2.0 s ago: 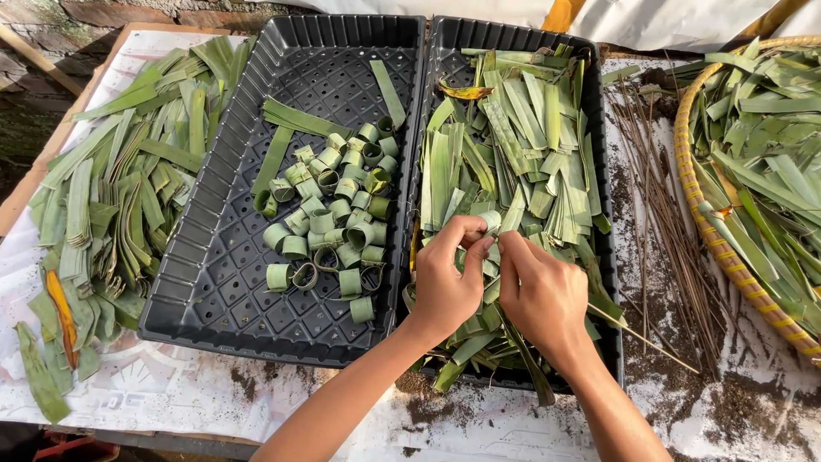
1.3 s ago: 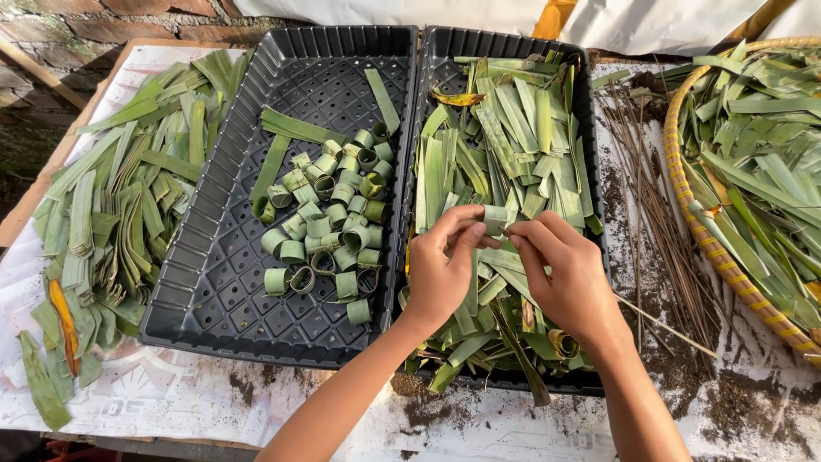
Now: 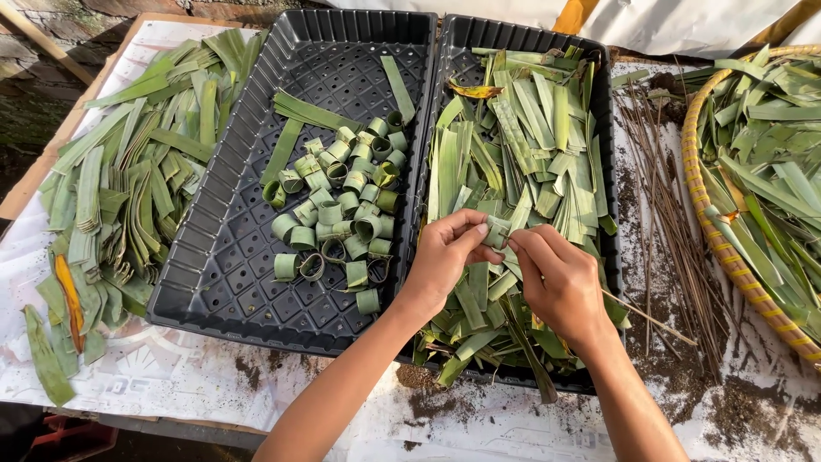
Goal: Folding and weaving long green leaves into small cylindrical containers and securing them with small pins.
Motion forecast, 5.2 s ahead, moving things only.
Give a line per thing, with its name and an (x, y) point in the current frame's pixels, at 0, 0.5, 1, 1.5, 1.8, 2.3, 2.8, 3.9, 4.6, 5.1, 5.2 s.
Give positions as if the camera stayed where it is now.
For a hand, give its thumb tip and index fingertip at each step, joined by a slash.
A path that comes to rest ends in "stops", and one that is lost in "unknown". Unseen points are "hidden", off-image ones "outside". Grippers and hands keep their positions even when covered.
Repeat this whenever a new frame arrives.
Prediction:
small rolled green leaf ring: (496, 232) (492, 235) (491, 230) (493, 231) (501, 242) (481, 224) (497, 223) (481, 224) (484, 219) (485, 226) (481, 227)
thin wooden pin stick: (603, 293) (597, 289) (586, 301) (583, 299) (580, 298) (608, 298) (576, 283) (582, 301) (549, 280) hidden hidden
left hand: (484, 227)/(499, 227) (478, 228)/(494, 229) (475, 230)/(491, 229) (483, 236)/(493, 231) (496, 249)/(503, 247) (467, 238)/(479, 243) (487, 236)/(493, 235) (473, 234)/(478, 236) (469, 227)/(476, 228) (470, 231)/(475, 241) (465, 231)/(471, 243)
right hand: (519, 239)/(509, 247) (510, 241)/(504, 246) (504, 237)/(502, 246) (499, 241)/(497, 250) (503, 258)/(506, 269) (514, 251)/(509, 255) (529, 249)/(520, 262) (506, 239)/(505, 259) (490, 231)/(489, 221) (493, 236)/(488, 235) (487, 238)/(481, 237)

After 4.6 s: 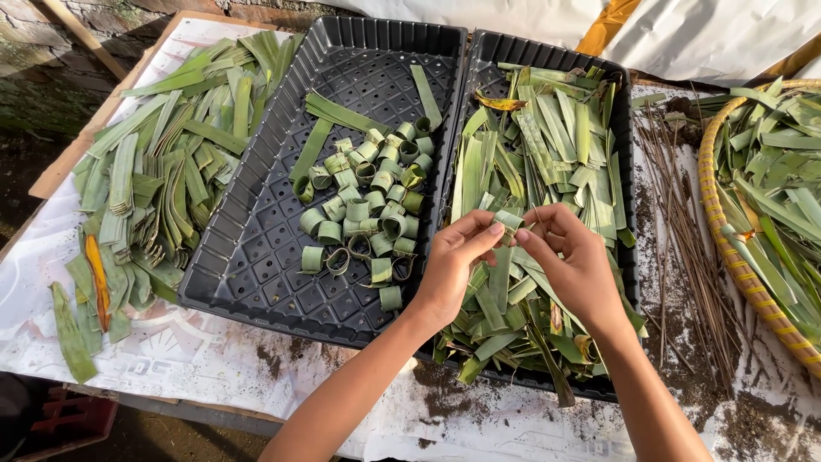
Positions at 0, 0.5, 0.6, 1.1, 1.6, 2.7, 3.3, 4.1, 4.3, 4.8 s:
small rolled green leaf ring: (507, 223) (506, 231) (502, 231) (396, 183) (385, 188) (369, 156) stops
thin wooden pin stick: (584, 278) hidden hidden hidden (532, 206) (593, 278) (593, 278) (593, 278) (593, 278) hidden
green leaf strip for a ring: hidden hidden hidden hidden hidden hidden hidden (538, 227) (501, 238) (549, 222)
left hand: (500, 227)/(506, 229) (499, 232)/(503, 242) (495, 232)/(499, 244) (376, 194)/(365, 170) (367, 188)/(373, 166) (479, 245)/(480, 229) (466, 252)/(481, 224) (472, 231)/(485, 198) (497, 202)/(500, 164) (539, 229)/(544, 225)
right hand: (520, 232)/(519, 223) (520, 238)/(517, 237) (515, 239)/(510, 238) (409, 181)/(415, 200) (456, 202)/(460, 180) (520, 238)/(519, 211) (523, 219)/(527, 203) (574, 181)/(590, 178) (530, 193)/(546, 163) (566, 184)/(575, 184)

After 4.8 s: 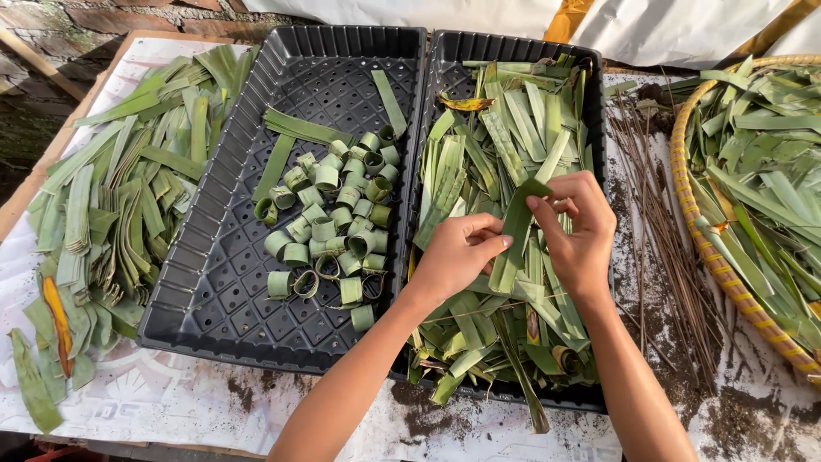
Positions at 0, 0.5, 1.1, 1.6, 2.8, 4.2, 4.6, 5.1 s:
thin wooden pin stick: hidden hidden hidden hidden hidden (595, 278) (596, 282) (602, 302)
green leaf strip for a ring: (514, 234) (511, 239) (494, 219) (486, 220) (511, 214) (484, 199) stops
left hand: (505, 241)/(511, 235) (515, 228)/(515, 228) (475, 221)/(489, 215) (477, 219)/(486, 204) (503, 225)/(504, 217) (478, 205)/(475, 207) (476, 208)/(476, 210) (483, 218)/(482, 219)
right hand: (527, 194)/(537, 193) (546, 210)/(532, 212) (494, 222)/(490, 206) (481, 233)/(476, 215) (507, 216)/(517, 230) (509, 217)/(496, 224) (507, 220)/(492, 227) (509, 227)/(497, 231)

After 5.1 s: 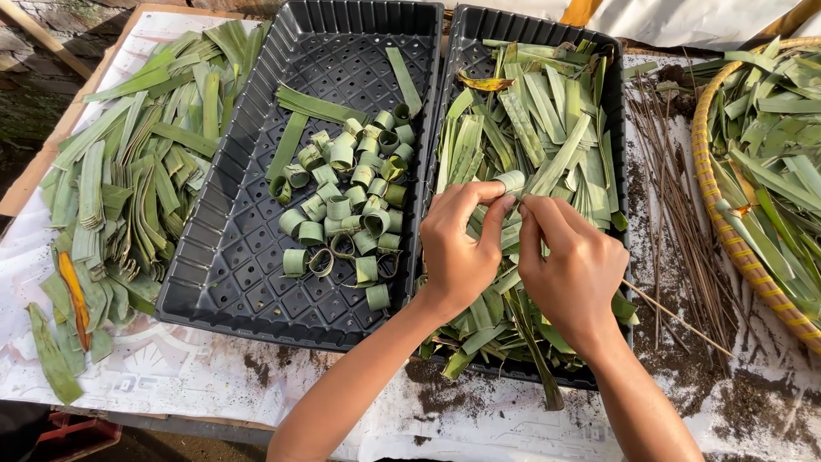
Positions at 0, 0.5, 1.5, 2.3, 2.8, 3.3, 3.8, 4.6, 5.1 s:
thin wooden pin stick: (626, 282) (619, 262) (628, 283) (624, 283) (607, 275) (603, 277) (598, 279) (605, 256) (581, 262)
green leaf strip for a ring: (511, 182) (514, 180) (519, 213) (526, 213) (518, 215) (527, 214) (511, 210) stops
left hand: (508, 196)/(507, 197) (506, 192)/(512, 190) (507, 204)/(521, 203) (524, 224)/(532, 215) (514, 214)/(520, 215) (517, 217)/(520, 214) (508, 213)/(502, 186) (503, 211)/(506, 218) (509, 201)/(513, 212)
right hand: (533, 206)/(521, 210) (521, 199)/(518, 213) (540, 224)/(533, 227) (539, 220)/(531, 230) (527, 228)/(534, 242) (537, 229)/(529, 243) (531, 226)/(519, 234) (519, 216)/(510, 223) (522, 218)/(517, 225)

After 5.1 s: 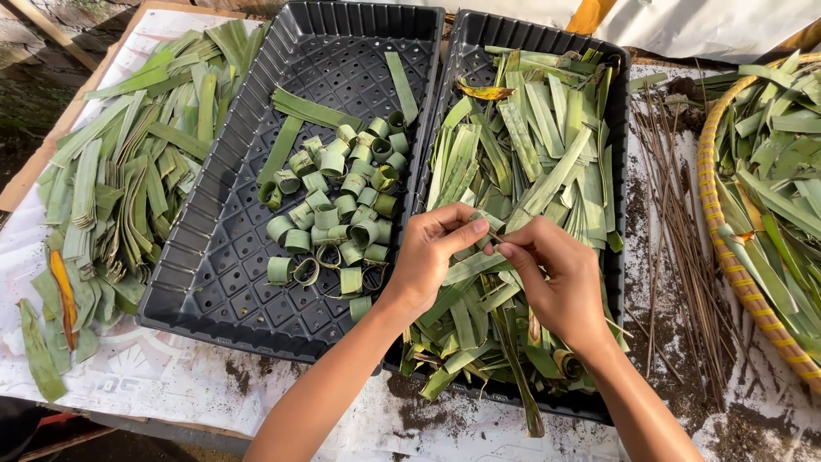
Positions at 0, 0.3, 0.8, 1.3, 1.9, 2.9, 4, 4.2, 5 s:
thin wooden pin stick: (564, 289) (583, 292) (616, 297) (558, 252) (594, 252) (582, 221) (570, 211) (567, 213) (600, 292)
green leaf strip for a ring: (489, 226) (496, 233) (476, 216) (488, 220) (486, 215) (444, 197) (480, 215) (493, 219) (510, 226)
left hand: (492, 221)/(495, 233) (497, 234)/(497, 244) (483, 224)/(479, 236) (492, 223)/(492, 240) (490, 215)/(480, 237) (450, 191)/(455, 210) (484, 211)/(491, 222) (483, 209)/(500, 222) (497, 226)/(507, 226)
right hand: (506, 238)/(501, 245) (504, 254)/(517, 258) (521, 244)/(513, 253) (515, 241)/(517, 235) (537, 231)/(523, 247) (490, 204)/(487, 214) (569, 203)/(552, 213) (568, 206)/(549, 216) (520, 225)/(518, 232)

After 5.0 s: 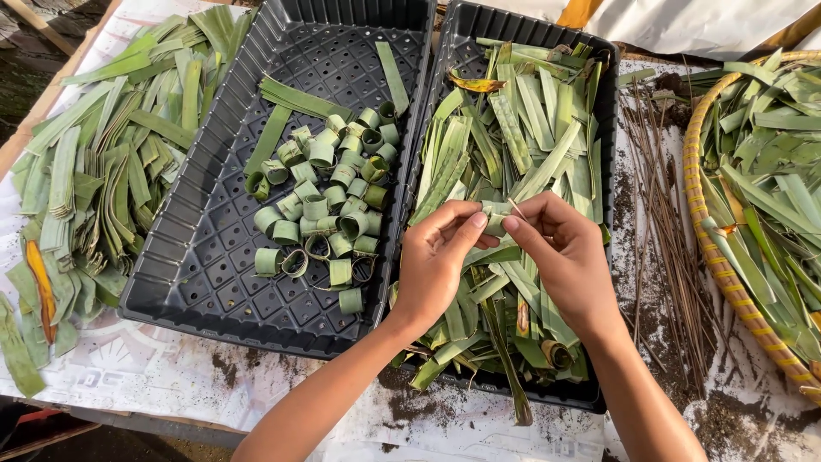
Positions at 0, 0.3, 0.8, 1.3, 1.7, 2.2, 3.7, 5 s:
thin wooden pin stick: (584, 282) (578, 285) (550, 269) (524, 254) (505, 243) (432, 257) (586, 224) (563, 224)
green leaf strip for a ring: (496, 217) (495, 218) (494, 215) (481, 213) (393, 210) (239, 213) stops
left hand: (483, 217)/(493, 217) (480, 221)/(490, 218) (493, 222)/(493, 220) (474, 220)/(480, 222) (403, 215)/(393, 196) (224, 228)/(235, 209) (458, 220)/(466, 192) (488, 228)/(511, 192)
right hand: (506, 216)/(504, 223) (499, 222)/(504, 227) (509, 222)/(508, 231) (484, 218)/(489, 222) (461, 240)/(462, 240) (404, 261)/(413, 265) (512, 224)/(524, 175) (542, 225)/(534, 202)

